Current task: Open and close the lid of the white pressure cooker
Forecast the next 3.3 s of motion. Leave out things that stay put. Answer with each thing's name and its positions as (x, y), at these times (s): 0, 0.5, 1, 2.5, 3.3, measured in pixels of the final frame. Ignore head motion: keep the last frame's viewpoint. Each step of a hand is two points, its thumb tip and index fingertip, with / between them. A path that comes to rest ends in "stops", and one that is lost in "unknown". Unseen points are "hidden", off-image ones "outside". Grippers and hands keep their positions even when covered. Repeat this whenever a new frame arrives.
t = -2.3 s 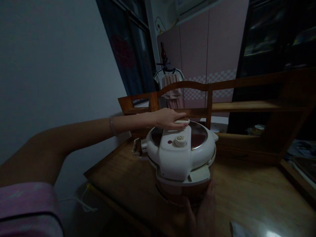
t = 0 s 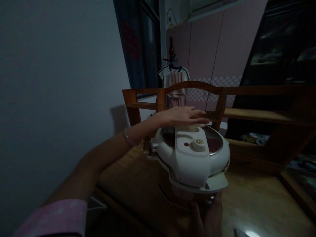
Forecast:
left hand: (205, 121)/(203, 116) (134, 147)/(135, 137) (153, 145)/(151, 134) (165, 164)/(151, 143) (143, 138)/(146, 138)

